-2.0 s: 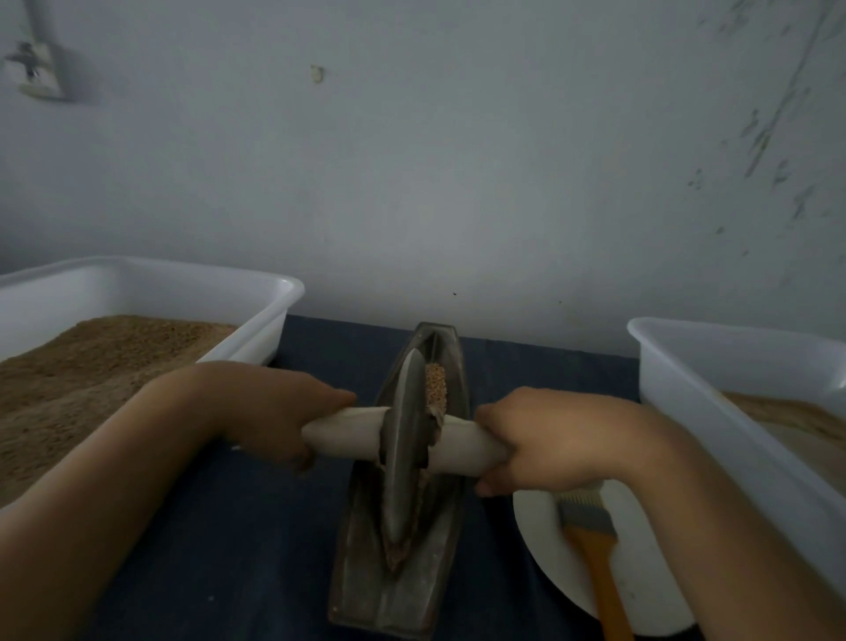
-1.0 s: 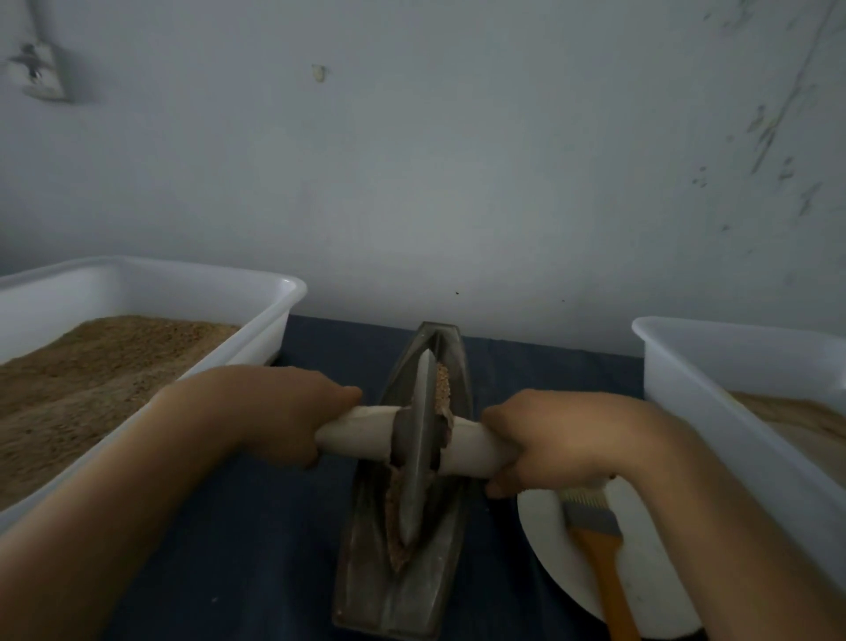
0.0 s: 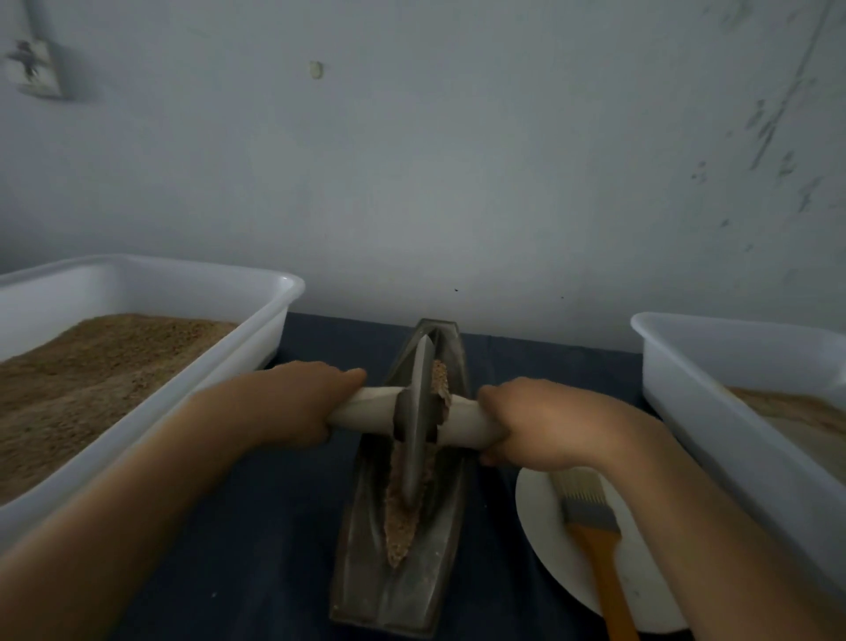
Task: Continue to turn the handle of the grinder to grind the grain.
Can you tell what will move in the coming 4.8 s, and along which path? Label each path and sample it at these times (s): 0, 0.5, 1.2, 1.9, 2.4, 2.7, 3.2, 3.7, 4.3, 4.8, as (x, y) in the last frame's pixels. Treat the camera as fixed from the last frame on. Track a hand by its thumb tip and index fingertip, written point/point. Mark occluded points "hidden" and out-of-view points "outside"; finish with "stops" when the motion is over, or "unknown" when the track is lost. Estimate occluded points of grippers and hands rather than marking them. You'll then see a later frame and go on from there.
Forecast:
metal grinding wheel with wrapped handle: (419, 415) (424, 404) (417, 420) (428, 370) (418, 432) (419, 401) (423, 383) (416, 436) (431, 374) (414, 436)
left hand: (342, 426)/(368, 392) (346, 413)/(367, 383) (340, 439)/(362, 415) (359, 379)/(377, 347) (333, 452)/(359, 424) (348, 413)/(367, 380) (360, 386)/(377, 350) (339, 463)/(350, 432) (374, 376)/(383, 346) (337, 460)/(351, 434)
right hand: (476, 448)/(477, 421) (473, 436)/(476, 405) (471, 456)/(472, 421) (481, 392)/(476, 364) (477, 474)/(478, 444) (475, 431)/(476, 403) (480, 398)/(476, 377) (478, 483)/(486, 455) (481, 399)/(479, 373) (473, 484)/(482, 458)

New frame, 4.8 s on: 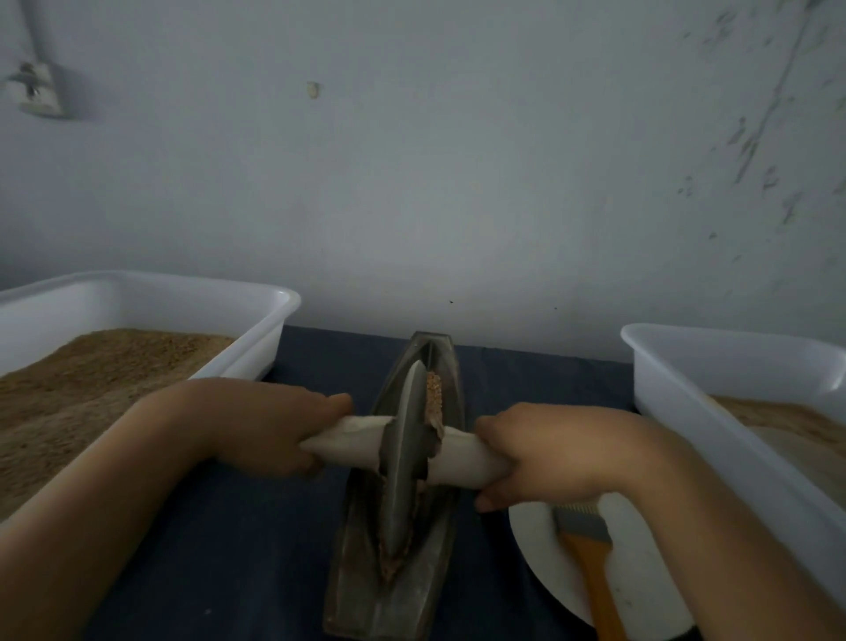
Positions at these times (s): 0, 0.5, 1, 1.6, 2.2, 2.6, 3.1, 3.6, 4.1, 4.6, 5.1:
metal grinding wheel with wrapped handle: (407, 449) (424, 385) (412, 437) (421, 385) (408, 448) (418, 400) (415, 416) (412, 424) (422, 395) (408, 444) (423, 385)
left hand: (331, 474)/(345, 448) (356, 388)/(374, 357) (344, 461)/(357, 432) (362, 391)/(372, 362) (336, 470)/(344, 444) (362, 403)/(369, 376) (355, 431)/(367, 402) (347, 441)/(360, 418) (368, 399)/(377, 364) (338, 477)/(343, 450) (359, 396)/(375, 360)
right hand: (465, 497)/(474, 471) (471, 409)/(470, 385) (465, 480)/(470, 445) (473, 409)/(469, 384) (466, 491)/(468, 456) (471, 417)/(469, 393) (473, 437)/(471, 417) (467, 457)/(468, 425) (474, 414)/(471, 392) (466, 486)/(468, 455) (476, 406)/(470, 383)

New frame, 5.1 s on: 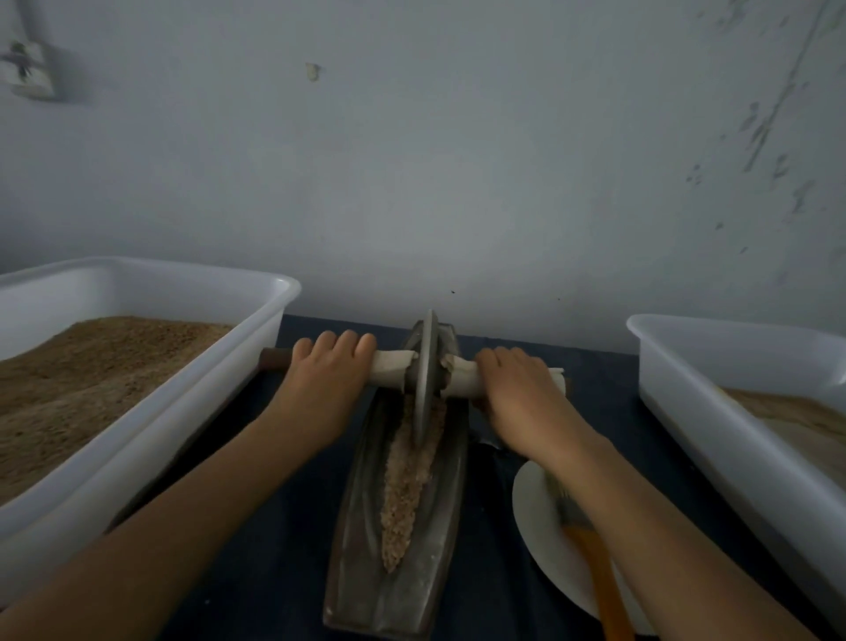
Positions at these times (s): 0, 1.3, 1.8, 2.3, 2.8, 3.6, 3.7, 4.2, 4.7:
metal grinding wheel with wrapped handle: (426, 374) (421, 393) (412, 421) (418, 379) (407, 434) (418, 409) (416, 428) (424, 389) (420, 408)
left hand: (360, 385)/(377, 349) (364, 400)/(371, 367) (344, 440)/(356, 414) (365, 385)/(372, 353) (332, 463)/(348, 440) (354, 425)/(371, 392) (345, 444)/(358, 419) (362, 397)/(369, 372) (359, 424)/(373, 394)
right hand: (479, 396)/(474, 373) (472, 410)/(470, 386) (468, 461)/(470, 432) (471, 395)/(470, 373) (469, 476)/(472, 448) (475, 437)/(470, 405) (471, 470)/(474, 435) (477, 409)/(473, 382) (473, 438)/(473, 410)

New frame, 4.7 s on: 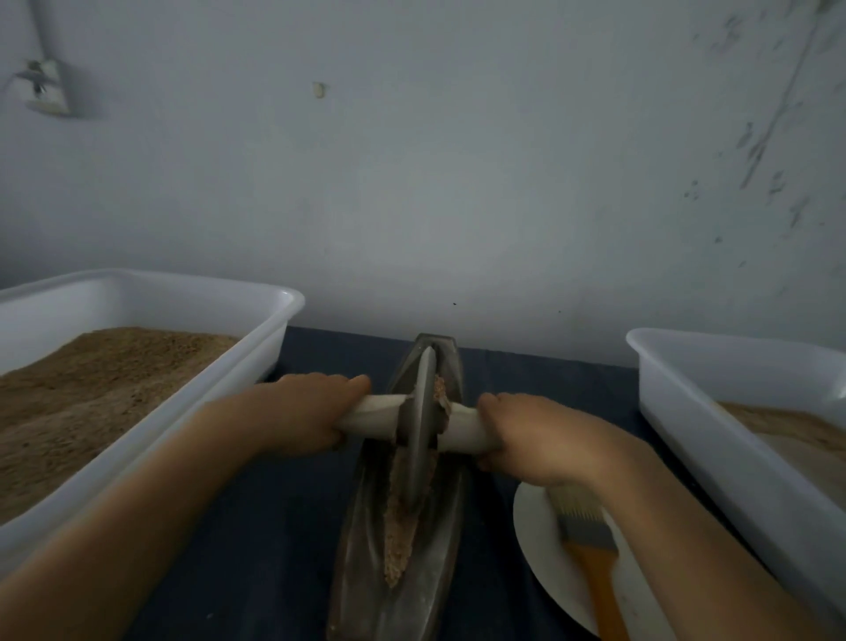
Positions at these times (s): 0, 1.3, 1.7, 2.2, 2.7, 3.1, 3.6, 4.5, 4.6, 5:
metal grinding wheel with wrapped handle: (422, 422) (416, 456) (424, 400) (422, 417) (419, 421) (427, 387) (415, 453) (419, 422) (417, 441) (420, 417)
left hand: (361, 437)/(375, 407) (339, 473)/(351, 445) (366, 402)/(375, 373) (363, 429)/(373, 401) (354, 433)/(366, 407) (367, 394)/(380, 360) (336, 468)/(349, 447) (357, 436)/(373, 405) (343, 463)/(363, 437) (354, 428)/(369, 396)
right hand: (474, 452)/(474, 423) (475, 506)/(477, 472) (476, 426)/(478, 405) (471, 447)/(473, 419) (471, 458)/(475, 432) (479, 408)/(475, 387) (474, 506)/(481, 471) (477, 449)/(473, 425) (471, 481)/(472, 452) (473, 448)/(473, 422)

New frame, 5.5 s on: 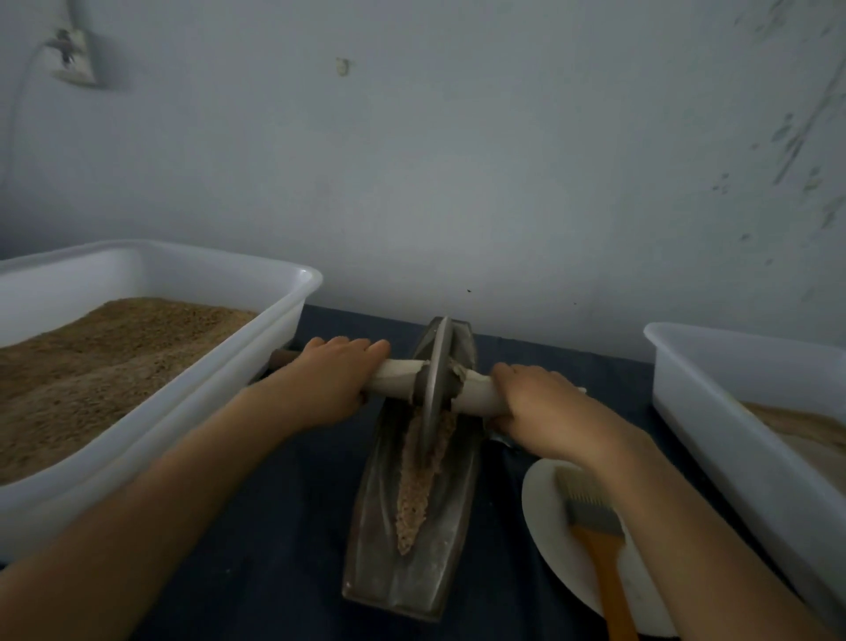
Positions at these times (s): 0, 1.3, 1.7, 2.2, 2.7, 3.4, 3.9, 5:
metal grinding wheel with wrapped handle: (436, 385) (429, 424) (436, 389) (440, 387) (427, 409) (431, 417) (439, 383) (437, 388)
left hand: (378, 390)/(391, 357) (354, 439)/(375, 409) (375, 394)/(388, 364) (383, 388)/(395, 354) (360, 429)/(378, 402) (360, 428)/(380, 403) (376, 382)/(388, 354) (375, 385)/(390, 353)
right hand: (483, 411)/(486, 389) (481, 472)/(487, 441) (486, 418)/(488, 395) (490, 410)/(491, 389) (482, 447)/(485, 420) (482, 459)/(482, 427) (488, 409)/(488, 383) (487, 417)/(488, 396)

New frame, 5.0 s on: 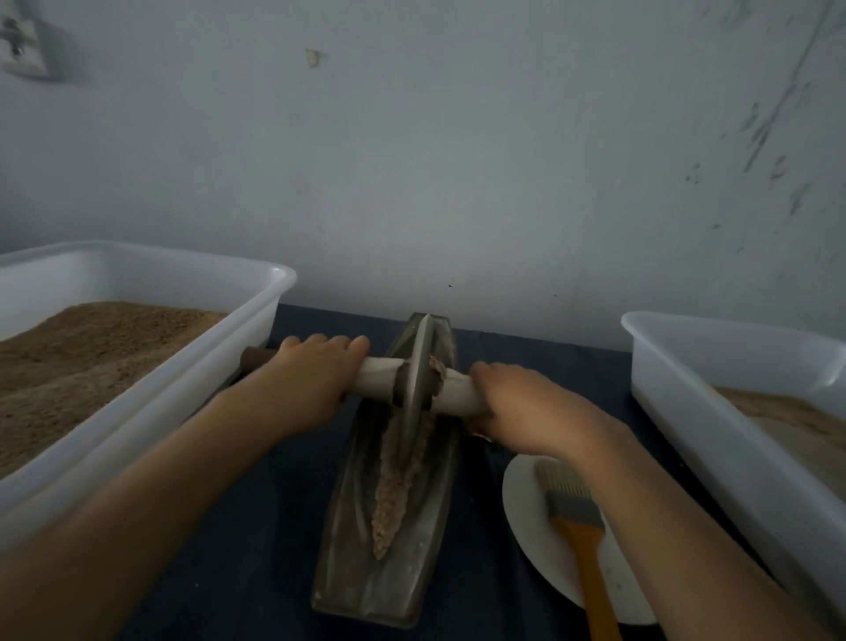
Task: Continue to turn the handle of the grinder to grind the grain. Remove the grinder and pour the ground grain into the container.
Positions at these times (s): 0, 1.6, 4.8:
metal grinding wheel with wrapped handle: (415, 385) (574, 362) (493, 289)
boat-shaped metal grinding trough: (394, 474) (405, 454) hidden
left hand: (352, 385)/(366, 351) (359, 441)/(391, 457) unknown
right hand: (467, 413)/(467, 391) (584, 406)/(596, 403) unknown

